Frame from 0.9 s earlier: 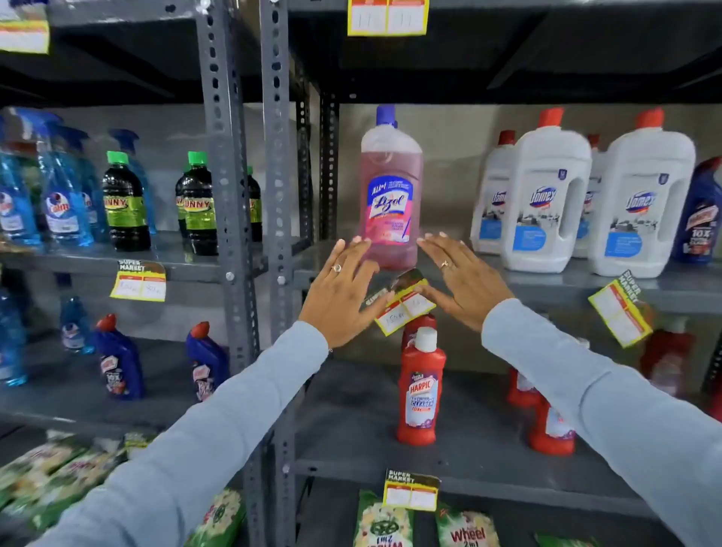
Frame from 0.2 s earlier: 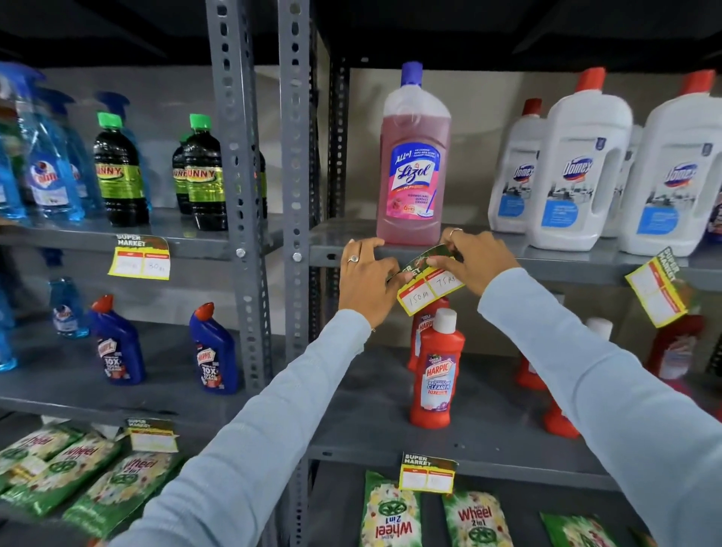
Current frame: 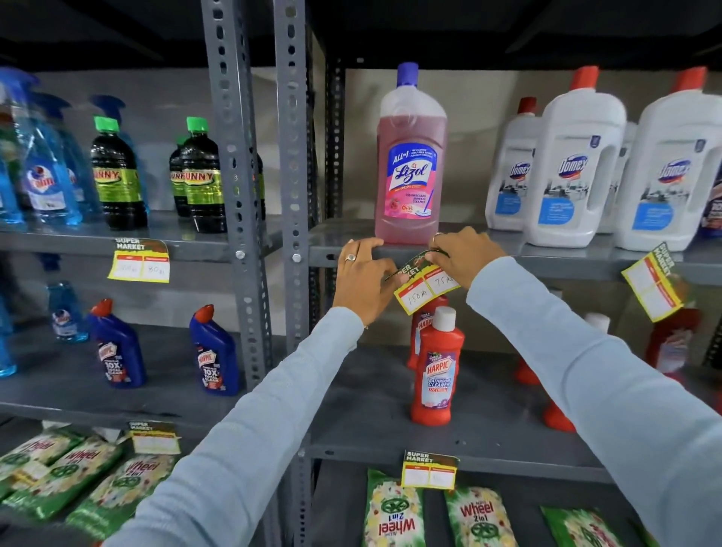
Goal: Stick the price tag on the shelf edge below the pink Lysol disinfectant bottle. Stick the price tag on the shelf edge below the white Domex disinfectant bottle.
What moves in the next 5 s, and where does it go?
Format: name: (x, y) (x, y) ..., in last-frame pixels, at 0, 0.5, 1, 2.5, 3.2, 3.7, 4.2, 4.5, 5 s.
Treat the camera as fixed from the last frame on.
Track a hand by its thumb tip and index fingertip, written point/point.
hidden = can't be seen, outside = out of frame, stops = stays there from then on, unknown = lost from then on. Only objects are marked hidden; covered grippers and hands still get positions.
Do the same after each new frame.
yellow price tag marked 150: (424, 282) (411, 310) (408, 278) (410, 281) (384, 280) stops
yellow price tag marked 200: (654, 282) (654, 282) (654, 282) (654, 282) (656, 288) (666, 303) (650, 304) (659, 289) (666, 288)
left hand: (403, 273)/(391, 275) (394, 295)/(384, 294) (393, 256)/(381, 259) (400, 255)/(392, 236) (674, 254)/(660, 236) (661, 271)/(646, 278) (645, 287)/(636, 286) (653, 269)/(634, 266) (652, 268)/(642, 255)
right hand: (427, 252)/(429, 249) (433, 297)/(440, 292) (434, 257)/(446, 267) (422, 265)/(436, 250) (681, 288)/(679, 296) (701, 289)/(694, 285) (675, 290)/(680, 295) (684, 260)/(688, 275) (677, 265)/(688, 247)

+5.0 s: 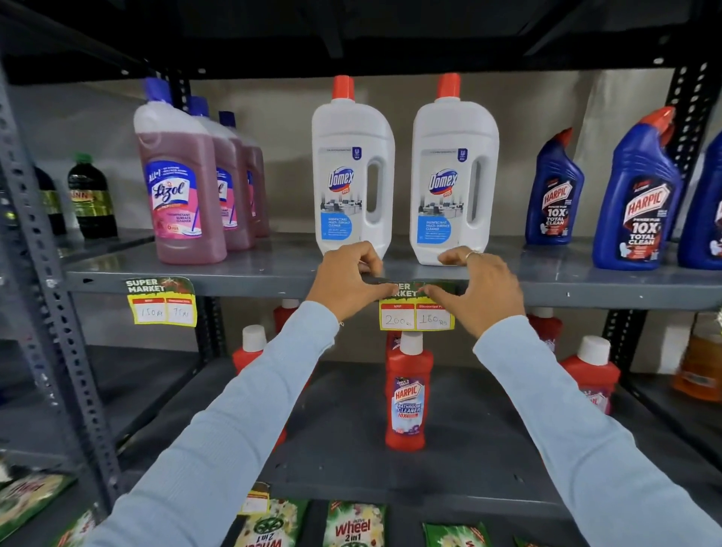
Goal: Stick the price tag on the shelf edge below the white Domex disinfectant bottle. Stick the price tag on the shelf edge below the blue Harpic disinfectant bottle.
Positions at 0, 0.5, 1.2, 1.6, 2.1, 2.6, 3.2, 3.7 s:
yellow price tag marked 120: outside outside outside (709, 314) (709, 330) (689, 338) (694, 317) (695, 317)
left hand: (397, 287)/(382, 274) (392, 282)/(388, 273) (595, 327)/(572, 301) outside/(709, 323) outside outside/(715, 316) outside outside/(716, 277)
right hand: (420, 283)/(441, 264) (419, 282)/(430, 271) (694, 297)/(694, 295) outside outside outside outside outside

